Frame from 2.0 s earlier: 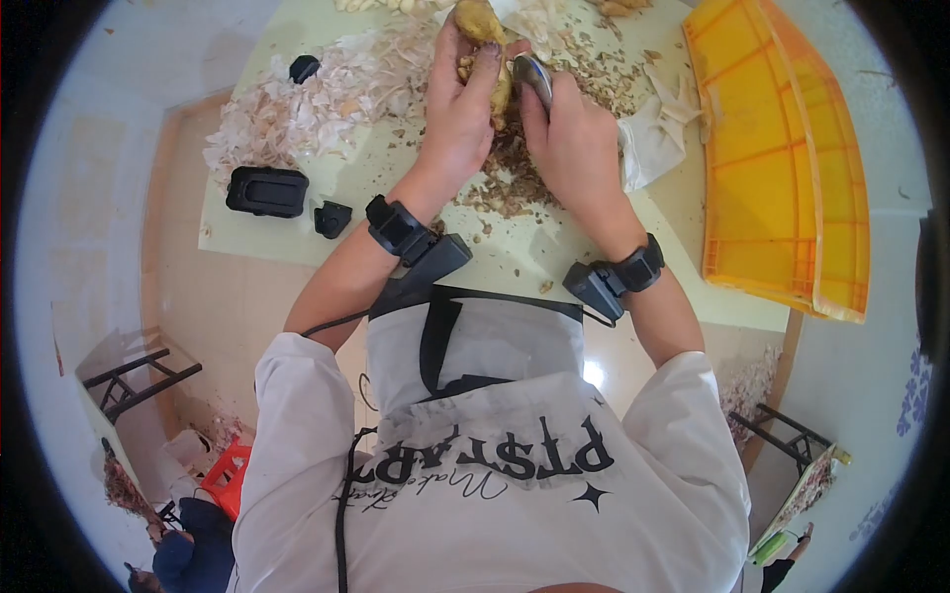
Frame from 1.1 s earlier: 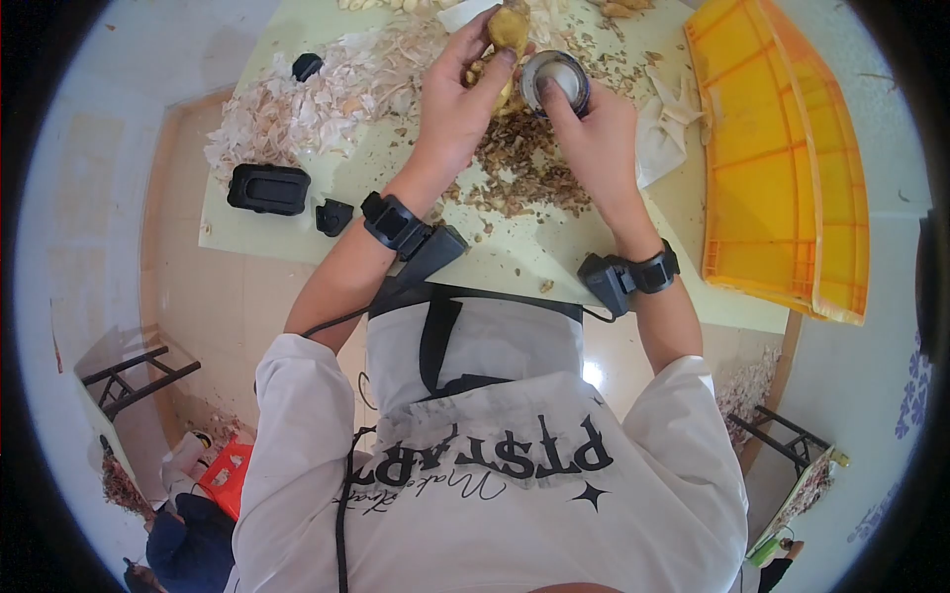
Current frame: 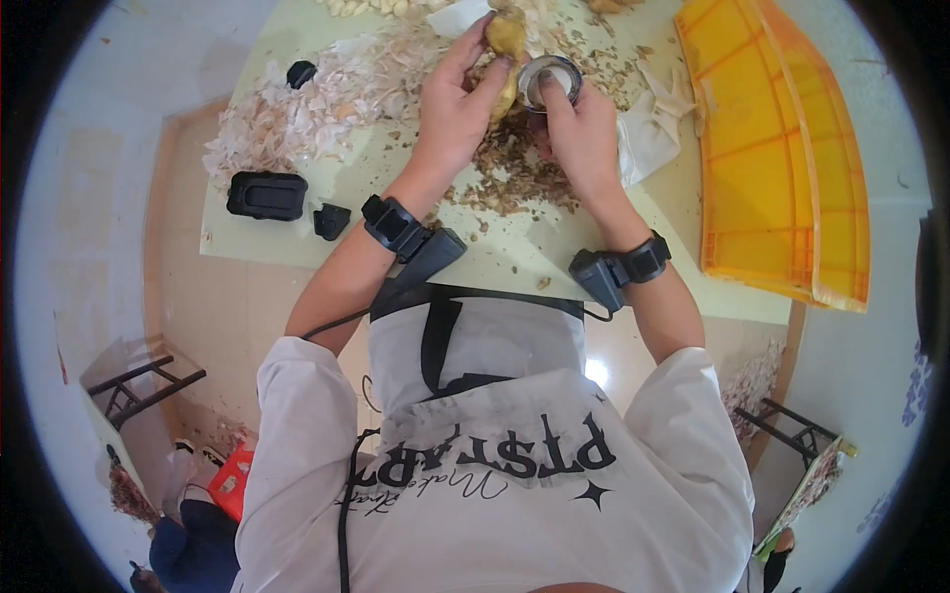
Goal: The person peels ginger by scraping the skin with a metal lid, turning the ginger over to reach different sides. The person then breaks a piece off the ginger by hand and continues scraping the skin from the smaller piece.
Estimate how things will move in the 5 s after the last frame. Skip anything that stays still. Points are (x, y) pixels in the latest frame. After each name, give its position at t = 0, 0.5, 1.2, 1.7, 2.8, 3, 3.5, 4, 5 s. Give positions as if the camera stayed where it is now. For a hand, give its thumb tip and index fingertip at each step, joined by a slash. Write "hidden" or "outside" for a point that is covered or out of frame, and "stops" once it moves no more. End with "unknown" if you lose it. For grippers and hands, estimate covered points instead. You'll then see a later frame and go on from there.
knobby ginger root: (505, 59) (517, 59) (518, 49) (495, 58) (504, 74) (513, 81) (506, 81) (512, 95) (503, 105)
round metal lid: (549, 85) (557, 85) (566, 64) (548, 80) (535, 93) (543, 95) (529, 97) (521, 110) (514, 128)
left hand: (513, 63)/(486, 11) (514, 71)/(501, 40) (528, 88)/(503, 51) (478, 48)/(490, 41) (487, 59)/(495, 49) (507, 77)/(513, 67) (490, 58)/(503, 58) (501, 73)/(507, 73) (471, 49)/(497, 74)
right hand: (549, 78)/(538, 98) (552, 85)/(551, 92) (557, 72)/(573, 88) (555, 87)/(556, 92) (539, 108)/(535, 92) (549, 97)/(539, 96) (532, 113)/(538, 102) (528, 125)/(527, 116) (522, 139)/(514, 116)

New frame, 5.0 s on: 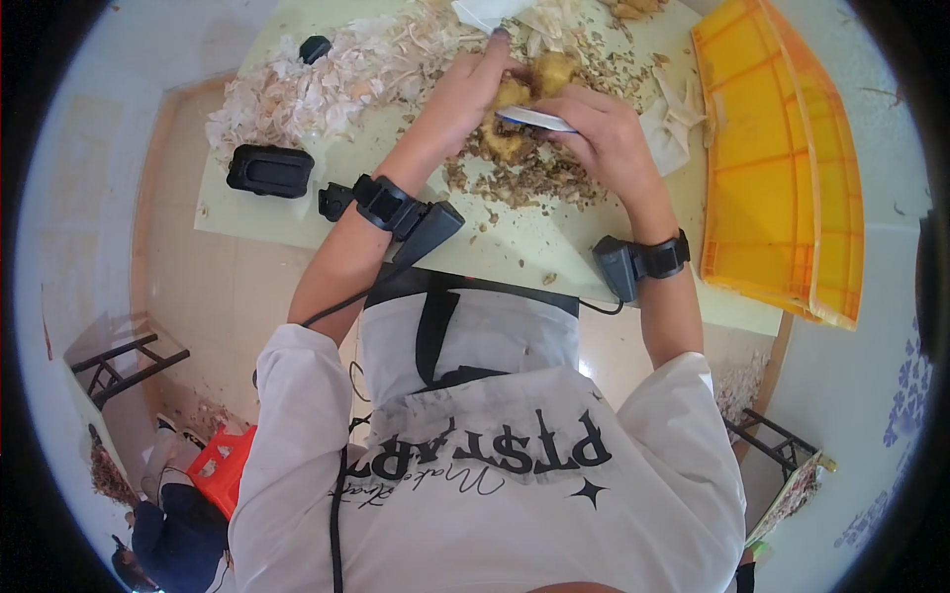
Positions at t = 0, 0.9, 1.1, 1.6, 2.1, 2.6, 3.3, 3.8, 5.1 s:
knobby ginger root: (524, 98) (520, 69) (526, 76) (530, 79) (515, 75) (513, 72) (517, 44) (518, 49) (512, 62)
round metal lid: (537, 122) (563, 98) (540, 113) (545, 107) (526, 114) (569, 86) (570, 76) (564, 80) (542, 105)
left hand: (499, 39)/(519, 67) (494, 34)/(511, 56) (506, 49)/(517, 61) (514, 48)/(498, 75) (498, 34)/(506, 54) (500, 39)/(490, 69) (526, 57)/(517, 35) (532, 66)/(526, 43) (518, 59)/(501, 45)
right hand: (545, 133)/(539, 110) (565, 114)/(564, 98) (557, 123)/(546, 100) (557, 123)/(553, 111) (553, 127)/(543, 105) (572, 103)/(578, 88) (573, 83)/(579, 100) (565, 84)/(579, 99) (573, 104)/(559, 80)

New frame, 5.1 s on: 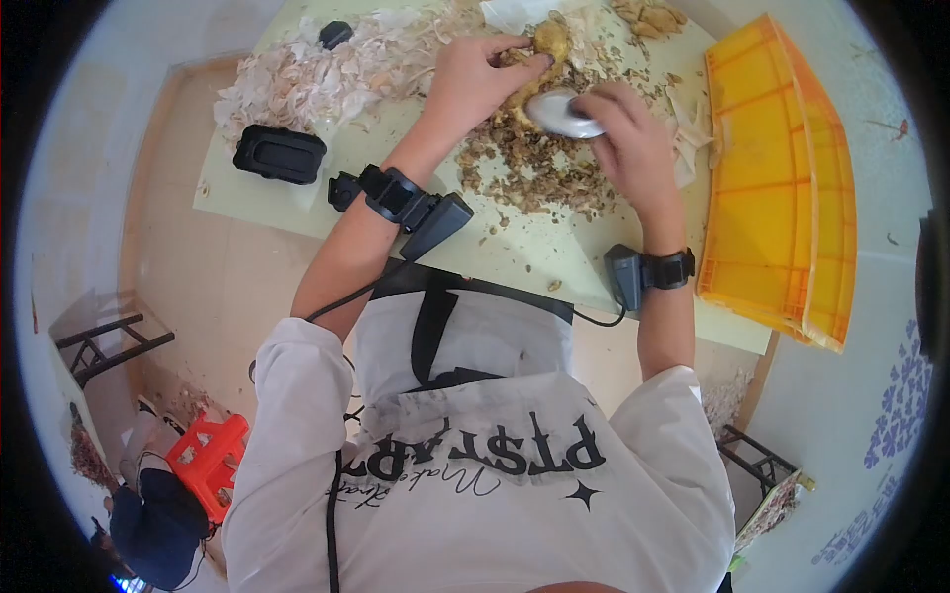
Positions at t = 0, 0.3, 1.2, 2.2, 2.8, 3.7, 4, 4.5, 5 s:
knobby ginger root: (537, 68) (539, 67) (551, 64) (563, 73) (556, 69) (549, 66) stops
round metal lid: (566, 114) (625, 75) (630, 95) (640, 93) (630, 95) (614, 97) (615, 100) (589, 107) (619, 93)
left hand: (545, 67)/(527, 50) (542, 58)/(524, 40) (558, 92)/(543, 33) (565, 98)/(563, 34) (566, 92)/(554, 39) (564, 91)/(552, 38) (562, 92)/(549, 41) (559, 100)/(539, 32) (560, 91)/(543, 28)
right hand: (595, 117)/(586, 92) (627, 94)/(634, 81) (630, 97)/(619, 78) (634, 100)/(611, 92) (628, 106)/(610, 95) (618, 111)/(613, 92) (615, 114)/(610, 95) (595, 120)/(588, 114) (621, 105)/(611, 100)

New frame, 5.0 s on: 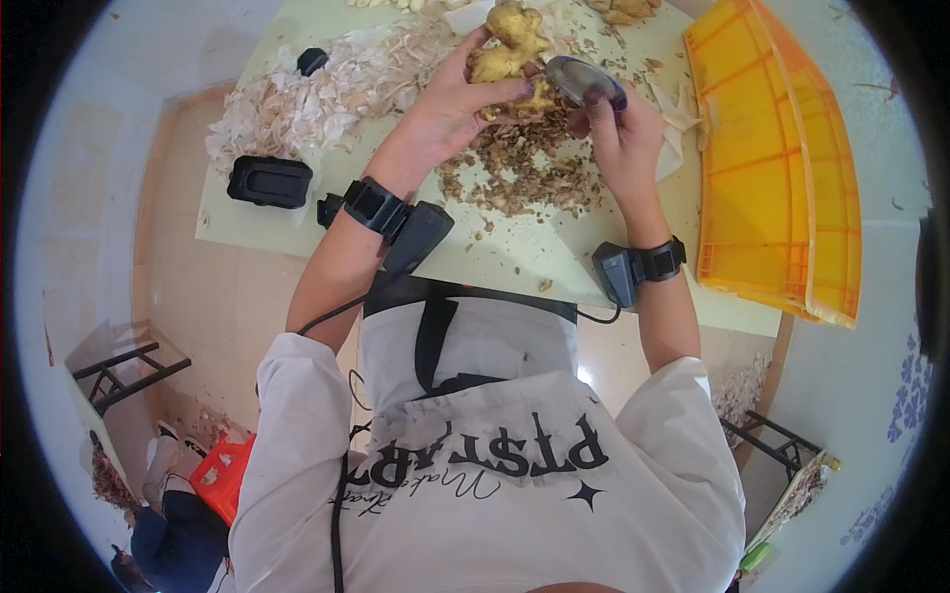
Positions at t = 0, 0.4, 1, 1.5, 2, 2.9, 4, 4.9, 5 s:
round metal lid: (586, 85) (591, 87) (594, 79) (592, 79) (596, 78) (594, 78) (579, 81) (571, 83) (560, 84)
left hand: (524, 91)/(504, 31) (526, 87)/(512, 34) (537, 96)/(502, 15) (550, 97)/(500, 5) (542, 83)/outside (544, 90)/outside (538, 91)/outside (535, 99)/(494, 3) (538, 100)/(496, 6)
right hand: (590, 96)/(580, 93) (591, 95)/(578, 93) (598, 83)/(578, 87) (601, 75)/(577, 99) (602, 76)/(577, 82) (596, 79)/(572, 94) (574, 92)/(576, 97) (563, 93)/(581, 105) (555, 93)/(575, 109)

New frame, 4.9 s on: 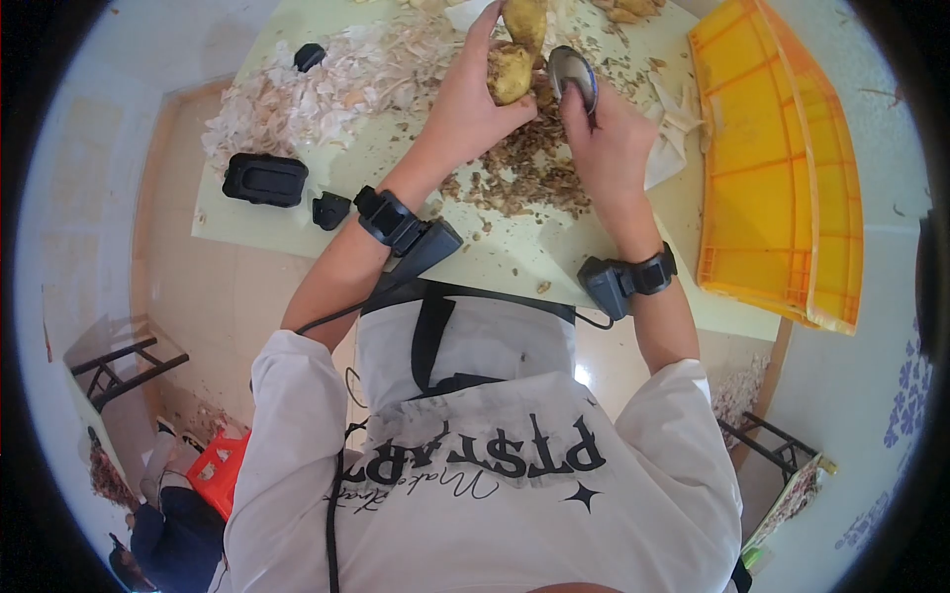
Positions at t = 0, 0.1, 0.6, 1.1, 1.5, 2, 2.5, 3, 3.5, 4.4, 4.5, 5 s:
knobby ginger root: (520, 52) (522, 54) (500, 51) (503, 50) (504, 52) (508, 58) (517, 65) (505, 54) (512, 64) (517, 64) (521, 69) (505, 53)
round metal lid: (573, 82) (562, 83) (614, 70) (579, 79) (578, 79) (577, 91) (583, 89) (582, 89) (577, 95) (586, 86) (592, 89) (603, 83)
left hand: (536, 97)/outside (539, 99)/(497, 3) (528, 73)/(486, 16) (517, 69)/(507, 30) (519, 69)/(507, 31) (520, 73)/(507, 38) (531, 101)/(515, 37) (519, 80)/(501, 29) (525, 91)/(510, 40) (531, 94)/(516, 36) (533, 96)/(522, 45) (523, 73)/(513, 32)
right hand: (565, 92)/(583, 105) (557, 92)/(576, 109) (617, 73)/(593, 82) (577, 96)/(579, 94) (577, 95)/(579, 90) (582, 104)/(577, 91) (589, 92)/(575, 105) (587, 102)/(586, 80) (582, 106)/(575, 94) (588, 97)/(580, 87) (591, 99)/(581, 90) (597, 91)/(585, 81)

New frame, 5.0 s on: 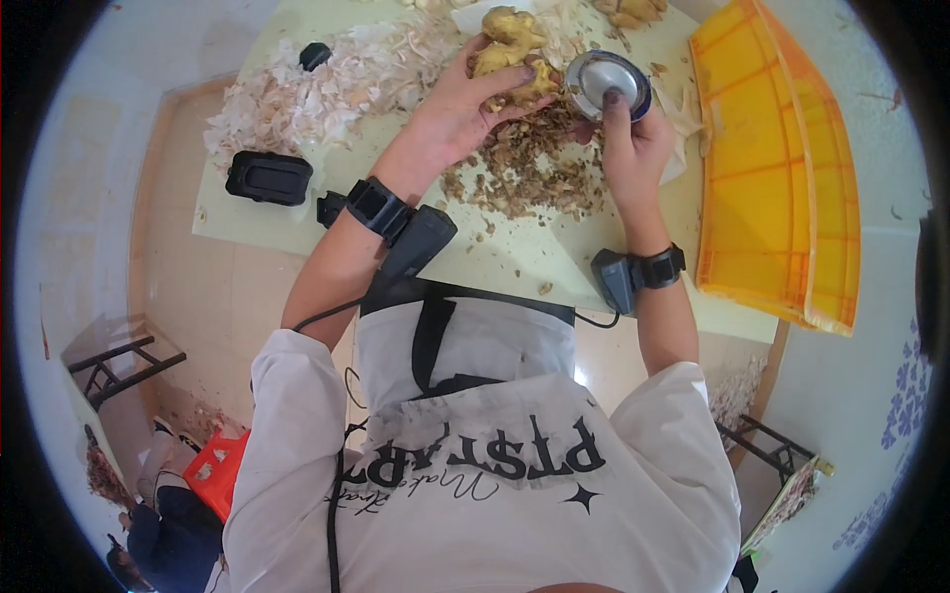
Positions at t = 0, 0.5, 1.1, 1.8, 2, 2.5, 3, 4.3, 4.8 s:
knobby ginger root: (511, 56) (497, 53) (491, 48) (508, 50) (502, 52) (501, 48) (504, 47) (490, 43) (495, 43)
round metal lid: (607, 87) (575, 91) (553, 95) (599, 82) (595, 83) (556, 100) (578, 91) (542, 92) (577, 83)
left hand: (529, 76)/(519, 35) (516, 65)/(499, 31) (510, 64)/(492, 36) (524, 67)/(514, 39) (516, 60)/(507, 33) (506, 57)/(498, 26) (511, 57)/(512, 28) (494, 50)/(493, 25) (490, 38)/(501, 20)
right hand: (601, 95)/(590, 85) (564, 106)/(581, 108) (563, 120)/(560, 94) (606, 85)/(577, 89) (596, 89)/(580, 89) (563, 111)/(569, 95) (577, 101)/(580, 99) (542, 113)/(557, 104) (560, 95)/(574, 92)

